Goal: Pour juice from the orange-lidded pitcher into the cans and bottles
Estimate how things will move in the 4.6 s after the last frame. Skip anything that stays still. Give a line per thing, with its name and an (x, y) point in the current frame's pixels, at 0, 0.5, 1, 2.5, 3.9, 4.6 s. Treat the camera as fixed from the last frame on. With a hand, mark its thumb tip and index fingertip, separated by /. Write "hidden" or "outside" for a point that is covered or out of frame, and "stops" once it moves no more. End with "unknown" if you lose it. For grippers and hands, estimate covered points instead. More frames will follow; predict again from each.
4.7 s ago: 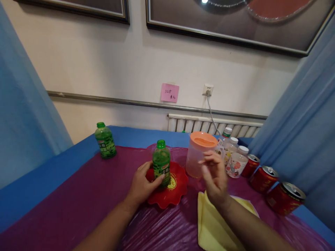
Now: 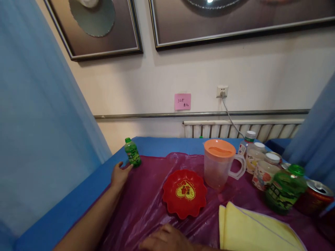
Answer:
green plastic bottle: (132, 153) (133, 150) (155, 154) (174, 179) stops
clear pitcher with orange lid: (218, 163) (218, 163) (218, 163) (221, 146) (206, 141) (206, 141)
left hand: (133, 163)/(125, 162) (138, 156)/(135, 156) (160, 164)/(155, 157) (180, 190)/(176, 174) (181, 195)/(178, 179) (180, 195)/(178, 179)

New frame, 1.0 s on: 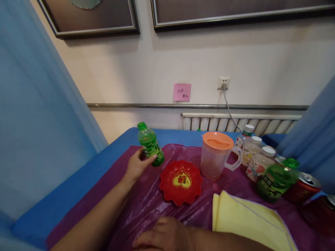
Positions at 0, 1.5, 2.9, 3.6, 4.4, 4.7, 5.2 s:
green plastic bottle: (151, 145) (175, 170) stops
clear pitcher with orange lid: (215, 155) (215, 140) (196, 136) stops
left hand: (156, 156)/(151, 149) (175, 181)/(172, 166) (176, 186)/(174, 171) stops
right hand: outside (226, 115)/(234, 126) (191, 115)/(210, 116) stops

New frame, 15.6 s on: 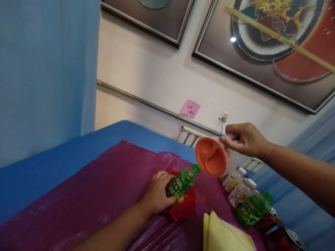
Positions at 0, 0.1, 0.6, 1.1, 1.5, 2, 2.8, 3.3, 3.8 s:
green plastic bottle: (183, 182) (183, 182) (182, 183) (183, 181) (187, 179) (193, 179) (300, 218) (292, 227) (294, 230)
clear pitcher with orange lid: (218, 156) (218, 156) (216, 155) (222, 156) (215, 170) (225, 168) stops
left hand: (177, 198)/(178, 182) (177, 199)/(178, 182) (178, 199)/(178, 182) (177, 196)/(177, 179) (175, 192)/(175, 176) (178, 193)/(177, 178) (179, 180)/(176, 176) (177, 177)/(174, 171) (176, 180)/(175, 169)
right hand: (221, 139)/(237, 142) (220, 139)/(236, 141) (218, 138)/(233, 140) (232, 138)/(243, 148) (237, 165)/(232, 176) (218, 189)/(225, 176) (262, 221)/(273, 218) (266, 223)/(276, 227) (268, 246)/(276, 242)

